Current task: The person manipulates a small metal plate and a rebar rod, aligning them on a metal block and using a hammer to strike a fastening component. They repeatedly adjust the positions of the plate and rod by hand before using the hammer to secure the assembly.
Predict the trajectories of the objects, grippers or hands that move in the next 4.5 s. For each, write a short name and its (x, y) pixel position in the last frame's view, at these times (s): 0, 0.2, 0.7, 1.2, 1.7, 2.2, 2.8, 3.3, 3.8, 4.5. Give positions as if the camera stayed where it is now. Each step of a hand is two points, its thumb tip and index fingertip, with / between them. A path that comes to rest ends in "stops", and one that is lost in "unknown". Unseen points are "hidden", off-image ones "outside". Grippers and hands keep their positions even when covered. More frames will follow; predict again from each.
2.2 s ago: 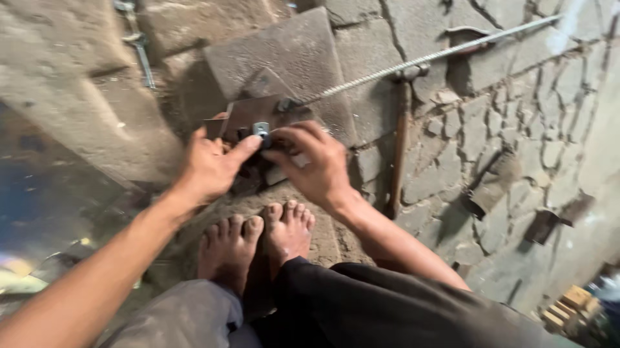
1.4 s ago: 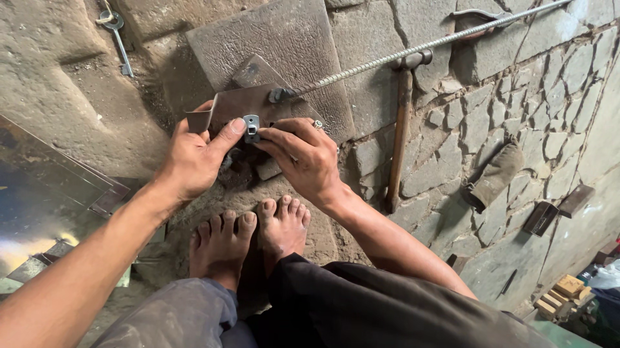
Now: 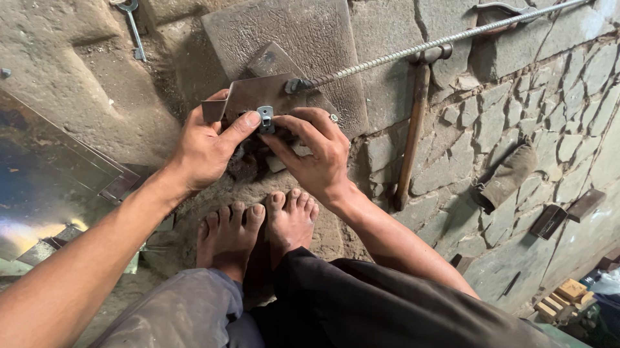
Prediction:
brown metal plate with attached rebar rods: (258, 104) (257, 104) (256, 102) (259, 101) (262, 113) (272, 158) (267, 156) (269, 149) (268, 142) (263, 137)
small silver fitting with square hole: (265, 119) (264, 118) (263, 118) (264, 122) (342, 140) (268, 168) (266, 165) (268, 158) (265, 151) (261, 146)
left hand: (261, 110)/(264, 94) (263, 109)/(265, 91) (265, 104)/(268, 90) (244, 106)/(259, 113) (237, 110)/(239, 101) (246, 152)/(260, 137) (239, 151)/(244, 138) (244, 147)/(260, 143) (238, 137)/(244, 128) (236, 130)/(249, 136)
right hand: (267, 138)/(279, 117) (267, 139)/(278, 116) (262, 138)/(277, 114) (258, 135)/(276, 101) (342, 153)/(345, 124) (270, 168)/(260, 151) (296, 175)/(275, 170) (298, 157)/(283, 154) (292, 151)/(276, 144) (288, 145)/(270, 140)

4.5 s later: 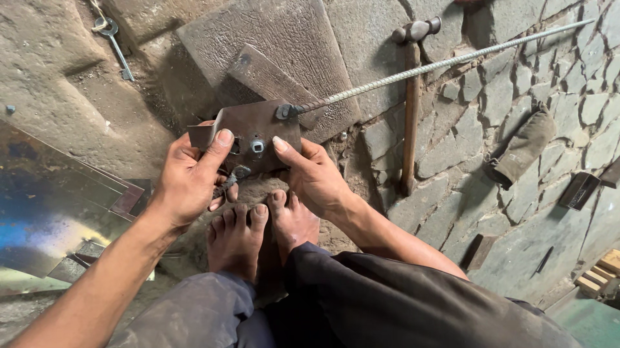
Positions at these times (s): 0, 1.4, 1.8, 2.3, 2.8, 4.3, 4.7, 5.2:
brown metal plate with attached rebar rods: (257, 136) (255, 137) (256, 138) (256, 136) (261, 131) (264, 144) (257, 149) (260, 155)
small silver fitting with square hole: (257, 146) (256, 146) (257, 147) (257, 145) (259, 145) (261, 156) (255, 159) (259, 165)
left hand: (227, 133)/(243, 137) (228, 132)/(237, 151) (228, 133)/(243, 148) (228, 132)/(239, 148) (247, 177)/(249, 136) (245, 151)/(251, 151) (236, 154)/(248, 159) (244, 159)/(246, 166)
right hand: (284, 142)/(266, 138) (280, 142)/(264, 137) (280, 143)/(265, 137) (279, 142)/(269, 137) (277, 142)/(265, 140) (274, 172)/(274, 149) (271, 169)/(270, 150) (275, 172)/(272, 154)

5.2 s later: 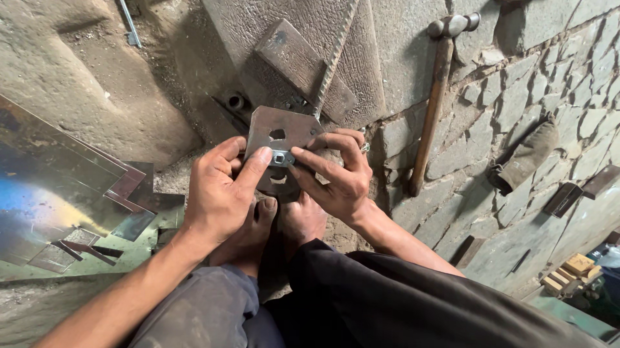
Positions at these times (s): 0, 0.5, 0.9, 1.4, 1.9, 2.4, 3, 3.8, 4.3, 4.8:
left hand: (265, 151)/(265, 158) (261, 149)/(256, 169) (261, 145)/(254, 165) (262, 147)/(253, 168) (265, 150)/(257, 166) (258, 158)/(258, 168) (354, 194)/(343, 185) (359, 214)/(346, 209) (334, 198)/(322, 197) (316, 201)/(302, 204)
right hand: (293, 167)/(296, 149) (290, 170)/(296, 152) (286, 173)/(294, 152) (287, 172)/(295, 152) (289, 170)/(294, 151) (289, 171)/(294, 154) (369, 155)/(382, 137) (530, 230)/(546, 237) (532, 190)/(583, 207) (519, 197)/(564, 191)

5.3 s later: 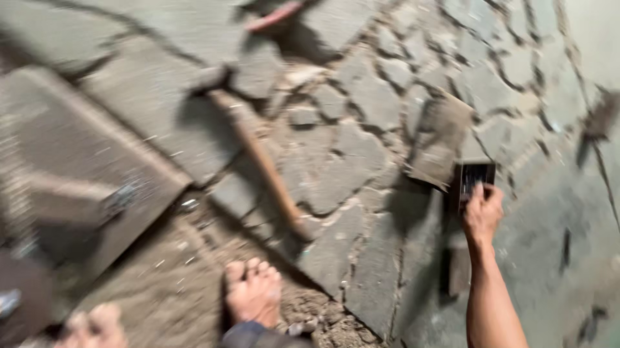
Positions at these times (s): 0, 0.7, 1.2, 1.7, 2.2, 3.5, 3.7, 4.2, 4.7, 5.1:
brown metal plate with attached rebar rods: (17, 300) (51, 241) (45, 244) (60, 241) (48, 248) (50, 253) (48, 253) (48, 253) (55, 251) (54, 251)
small silver fitting with square hole: (7, 303) (50, 252) (44, 256) (59, 252) (47, 259) (49, 266) (47, 267) (46, 268) (54, 265) (52, 265)
small open metal box of nails: (475, 184) (407, 234) (400, 231) (398, 237) stops
left hand: (181, 282)/(166, 298) (40, 254)/(45, 245) (34, 255)/(44, 245) (49, 252)/(53, 244) (37, 258)/(43, 247) (17, 272)/(31, 261) (4, 269)/(26, 256) outside/(33, 256) (24, 267)/(41, 254) (23, 266)/(43, 253)
right hand: (473, 176)/(481, 178) (410, 214)/(418, 213) (395, 210)/(411, 211) (411, 230)/(419, 223) (399, 214)/(412, 216) (81, 266)/(93, 256) (79, 264)/(92, 256) (64, 268)/(79, 261) (59, 265)/(79, 258) (58, 258)/(83, 255)

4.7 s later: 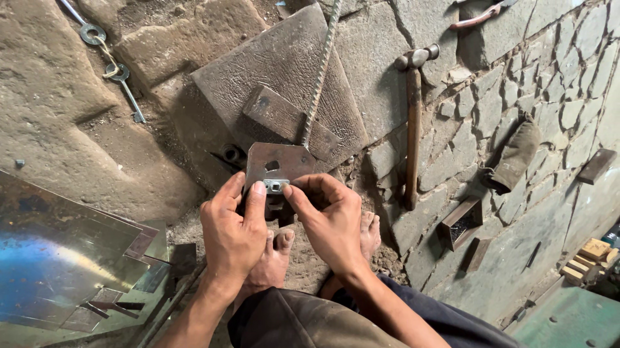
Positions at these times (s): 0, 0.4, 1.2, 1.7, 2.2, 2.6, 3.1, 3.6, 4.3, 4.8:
brown metal plate with attached rebar rods: (278, 175) (278, 175) (279, 174) (280, 176) (281, 181) (298, 181) (318, 151) (320, 149) (335, 178) (332, 187)
small silver fitting with square hole: (275, 187) (275, 186) (276, 185) (277, 186) (279, 191) (295, 196) (312, 163) (313, 162) (324, 182) (330, 195)
left hand: (260, 183)/(251, 174) (260, 182)/(253, 173) (259, 180)/(251, 170) (264, 182)/(257, 175) (271, 192)/(265, 182) (285, 204)/(277, 194) (300, 169)/(292, 148) (312, 167)/(309, 148) (322, 221)/(320, 217) (327, 232)/(322, 191)
right hand: (289, 188)/(293, 186) (288, 182)/(299, 184) (294, 214)/(290, 186) (278, 237)/(291, 189) (270, 240)/(295, 193) (288, 238)/(313, 196) (302, 205)/(324, 169) (320, 199)/(314, 168) (323, 191)/(316, 195) (346, 194)/(325, 197)

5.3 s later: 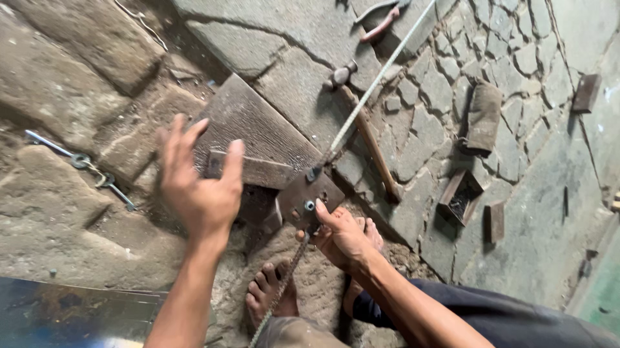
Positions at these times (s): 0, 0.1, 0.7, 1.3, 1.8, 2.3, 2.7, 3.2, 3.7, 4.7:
brown metal plate with attached rebar rods: (308, 201) (306, 200) (279, 185) (251, 162) (261, 156) (256, 152) (254, 151) stops
small silver fitting with square hole: (309, 206) (307, 206) (280, 190) (251, 168) (260, 164) (256, 161) (253, 160) (253, 159) (250, 161) (248, 162)
narrow rectangular steel block: (251, 170) (251, 170) (222, 124) (199, 110) stops
left hand: (231, 141)/(207, 132) (245, 130)/(229, 114) (223, 51)/(222, 27) (247, 231)/(237, 154) (261, 208)/(247, 156) (253, 206)/(246, 155) (258, 210)/(242, 152) (257, 206)/(242, 149) (253, 200)/(246, 145) (253, 208)/(231, 143)
right hand: (321, 201)/(312, 208) (319, 201)/(308, 206) (293, 184)/(281, 190) (263, 162)/(252, 168) (269, 156)/(258, 163) (267, 150)/(260, 166) (262, 146)/(261, 164) (262, 144)/(270, 167) (255, 143)/(248, 149) (254, 147)/(246, 146)

